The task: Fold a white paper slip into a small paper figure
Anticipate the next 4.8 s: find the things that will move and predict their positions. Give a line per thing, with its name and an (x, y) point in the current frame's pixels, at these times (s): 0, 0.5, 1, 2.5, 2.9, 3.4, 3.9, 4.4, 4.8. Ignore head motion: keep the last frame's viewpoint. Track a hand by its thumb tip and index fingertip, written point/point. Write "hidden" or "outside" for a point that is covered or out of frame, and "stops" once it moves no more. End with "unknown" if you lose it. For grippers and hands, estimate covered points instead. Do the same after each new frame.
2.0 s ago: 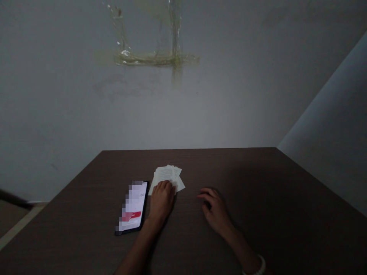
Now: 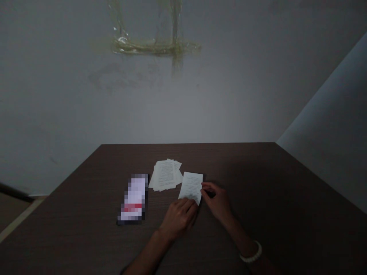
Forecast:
left hand: (196, 209)/(197, 209) (177, 194)/(180, 189) (178, 193)/(178, 183) (183, 191)/(184, 191) stops
right hand: (203, 189)/(201, 185) (208, 188)/(207, 182) (208, 189)/(207, 182) (205, 189)/(202, 185) (205, 189)/(202, 186) (204, 190)/(203, 190) stops

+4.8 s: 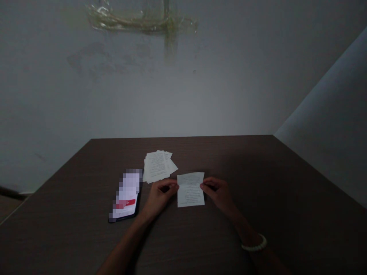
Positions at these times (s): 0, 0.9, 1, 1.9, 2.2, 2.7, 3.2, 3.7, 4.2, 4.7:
white printed paper slip: (190, 189) (189, 192) (189, 193) (189, 196) (189, 198) (189, 195) (194, 188) (193, 188) (195, 198) (196, 196)
left hand: (179, 186)/(181, 185) (178, 185)/(183, 185) (178, 185)/(182, 185) (179, 185)/(183, 186) (180, 185)/(183, 184) (176, 180)/(181, 182) (182, 186)/(183, 184) (183, 188)/(184, 184) (185, 190)/(187, 188) (187, 193)/(188, 187)
right hand: (201, 185)/(201, 186) (201, 186)/(198, 184) (202, 187)/(199, 184) (198, 191)/(195, 186) (196, 195)/(193, 186) (196, 193)/(194, 184) (200, 186)/(199, 179) (199, 187)/(198, 179) stops

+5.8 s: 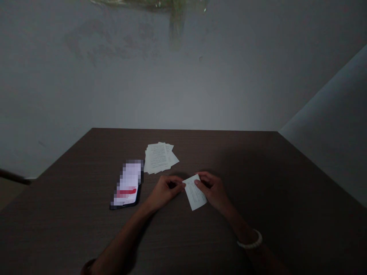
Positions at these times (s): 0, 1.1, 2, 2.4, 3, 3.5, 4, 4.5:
white printed paper slip: (195, 192) (197, 189) (193, 182) (195, 189) stops
left hand: (186, 184)/(186, 189) (185, 191)/(190, 188) (189, 187)/(188, 190) (188, 184)/(187, 185) (180, 179)/(180, 180) (182, 190)/(186, 185) stops

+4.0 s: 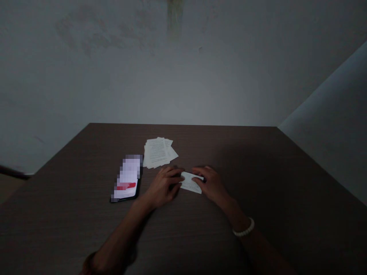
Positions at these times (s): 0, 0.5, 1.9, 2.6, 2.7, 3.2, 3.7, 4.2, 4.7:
left hand: (179, 186)/(186, 181) (178, 184)/(186, 181) (181, 180)/(185, 174) (181, 180)/(184, 177) stops
right hand: (194, 178)/(191, 170) (194, 181)/(193, 177) (194, 180)/(190, 177) stops

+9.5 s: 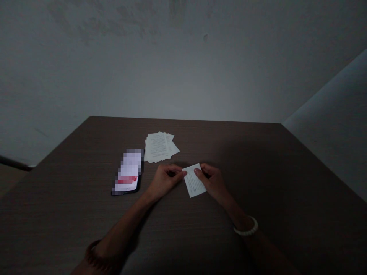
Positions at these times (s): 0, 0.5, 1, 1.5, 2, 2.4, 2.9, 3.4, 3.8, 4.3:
right hand: (195, 170)/(193, 174) (195, 170)/(193, 177) (195, 169)/(195, 177) (195, 171)/(194, 175) (200, 168)/(200, 172) (196, 172)/(197, 175) (197, 171)/(198, 173) (199, 167)/(199, 170) (199, 168)/(198, 171) (201, 165)/(200, 168)

